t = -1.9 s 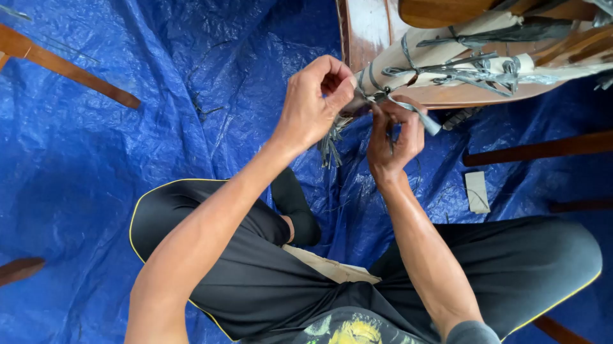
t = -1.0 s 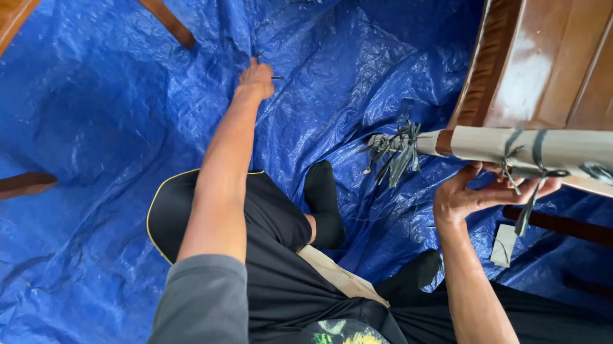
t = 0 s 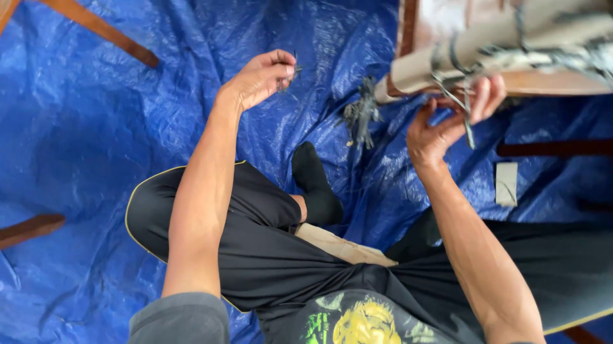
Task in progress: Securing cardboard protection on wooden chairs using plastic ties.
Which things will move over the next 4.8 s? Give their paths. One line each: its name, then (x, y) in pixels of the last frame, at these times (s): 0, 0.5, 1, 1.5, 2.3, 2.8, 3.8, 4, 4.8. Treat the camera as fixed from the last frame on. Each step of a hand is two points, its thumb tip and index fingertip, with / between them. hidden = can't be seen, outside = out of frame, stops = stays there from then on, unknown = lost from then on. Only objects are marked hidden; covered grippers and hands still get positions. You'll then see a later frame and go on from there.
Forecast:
wooden armchair partly wrapped in cardboard: (498, 43) outside stops
thin grey plastic tie: (292, 73) (313, 119) (335, 147) (353, 155) (490, 186) (436, 206) (431, 140) (437, 92) (457, 42)
left hand: (292, 72)/(292, 66) (312, 118)/(314, 114) (336, 151)/(335, 137) (353, 162)/(355, 152) (478, 200)/(476, 181) (432, 200)/(418, 195) (391, 107)/(380, 104) (394, 60)/(382, 59) (443, 35)/(449, 16)
right hand: (438, 101)/(483, 86) (379, 179)/(398, 164) (414, 176)/(425, 167) (446, 159)/(441, 153) (495, 180)/(482, 170) (478, 184)/(472, 156) (561, 122)/(544, 137) (576, 86)/(555, 97) (439, 56)/(443, 50)

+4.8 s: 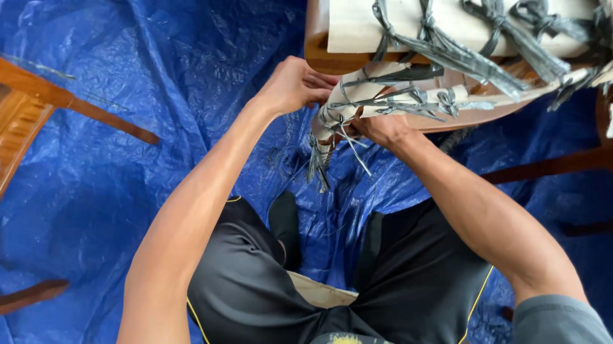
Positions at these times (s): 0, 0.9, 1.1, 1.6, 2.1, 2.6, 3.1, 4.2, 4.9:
thin grey plastic tie: (335, 100) (308, 135) (310, 140) (316, 152) (312, 151) (305, 148) (310, 150) (312, 142) (318, 139)
left hand: (335, 97)/(339, 84) (294, 134)/(295, 131) (300, 143)/(299, 139) (301, 152)/(299, 151) (303, 161)/(298, 160) (303, 148)/(302, 139) (303, 161)/(312, 152) (321, 165)/(316, 162) (314, 142)/(311, 135)
right hand: (351, 110)/(355, 106) (361, 129)/(364, 124) (370, 137)/(368, 124) (346, 169)/(329, 156) (333, 155)/(320, 145) (312, 175)/(308, 168) (311, 171)/(310, 167) (324, 151)/(318, 136) (331, 149)/(324, 138)

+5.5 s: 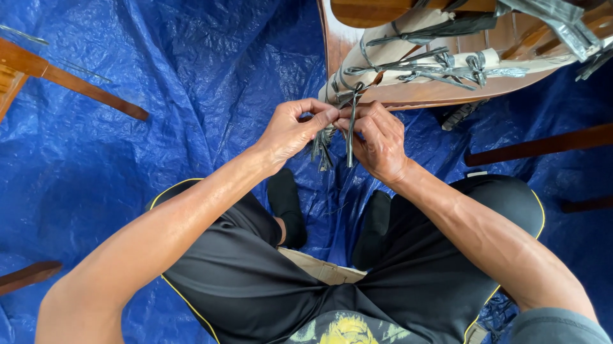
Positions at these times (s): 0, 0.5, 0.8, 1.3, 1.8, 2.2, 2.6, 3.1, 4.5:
thin grey plastic tie: (337, 115) (329, 105) (323, 105) (328, 107) (337, 123) (341, 124) (337, 116) (339, 105) (342, 104)
left hand: (335, 113)/(337, 119) (319, 96)/(318, 100) (308, 90)/(308, 93) (310, 89)/(309, 93) (332, 137)/(330, 132) (337, 142)/(335, 138) (334, 120)/(337, 111) (325, 115)/(337, 101) (338, 109)/(332, 105)
right hand: (339, 126)/(345, 123) (345, 127)/(351, 125) (350, 130)/(354, 124) (358, 125)/(358, 124) (342, 115)/(346, 109) (347, 110)/(350, 109) (351, 122)/(347, 114) (343, 129)/(337, 112) (351, 104)/(359, 104)

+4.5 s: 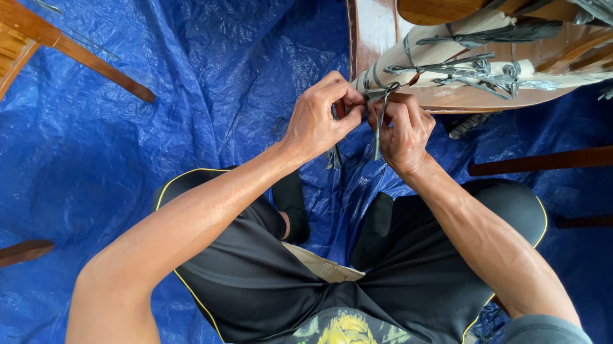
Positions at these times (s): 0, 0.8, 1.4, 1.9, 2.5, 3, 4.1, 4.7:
left hand: (362, 110)/(356, 105) (360, 105)/(359, 106) (351, 94)/(349, 98) (357, 94)/(352, 98) (366, 113)/(363, 115) (364, 103)/(359, 115) (360, 99)/(358, 115) (364, 109)/(359, 115)
right hand: (373, 105)/(382, 107) (369, 111)/(381, 114) (370, 113)/(379, 111) (369, 116)/(377, 114) (368, 122)/(376, 120) (367, 124)/(376, 120) (365, 127)/(374, 125) (378, 114)/(388, 107)

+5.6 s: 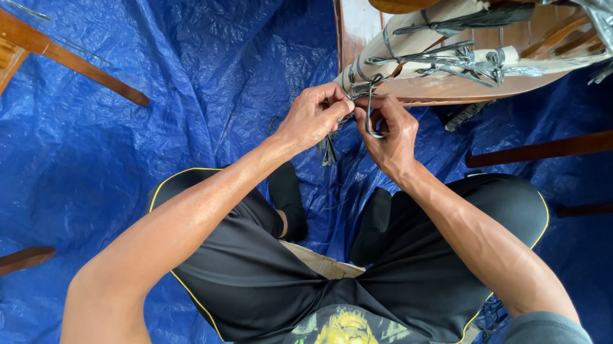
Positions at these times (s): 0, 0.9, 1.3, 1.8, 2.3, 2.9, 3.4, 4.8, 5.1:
wooden armchair partly wrapped in cardboard: (467, 43) (467, 43) (467, 43) (467, 43) (467, 43) (467, 43) (467, 43) outside outside
thin grey plastic tie: (354, 108) (353, 111) (349, 114) (341, 120) (321, 119) (321, 119) hidden hidden hidden
left hand: (352, 103)/(346, 112) (350, 100)/(345, 108) (351, 97)/(348, 105) (349, 92)/(346, 98) (290, 55)/(279, 52) (271, 126)/(267, 116) (310, 119)/(309, 112) outside outside
right hand: (357, 108)/(365, 103) (356, 117)/(364, 123) (347, 135)/(353, 140) (326, 164)/(337, 162) (336, 194)/(347, 187) (380, 229)/(385, 228) outside outside outside

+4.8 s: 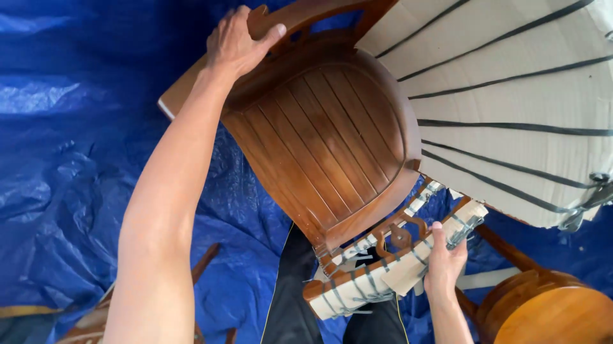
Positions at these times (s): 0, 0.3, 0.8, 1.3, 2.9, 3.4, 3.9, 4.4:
wooden armchair partly wrapped in cardboard: (330, 143) (326, 145) (263, 198) (256, 186) (289, 172) (280, 171) (282, 169) (291, 170)
left hand: (280, 32)/(243, 5) (274, 38)/(235, 17) (55, 219)/(77, 216) (136, 328)/(158, 298) (357, 304)/(372, 285) (345, 303)/(361, 291) (348, 303)/(365, 287) (346, 304)/(365, 287)
right hand: (442, 224)/(445, 222) (436, 222)/(439, 223) (431, 198)/(440, 198) (360, 45)/(388, 4) (200, 111)/(212, 71) (201, 110)/(210, 67) (203, 106)/(214, 64) (210, 113)/(213, 67)

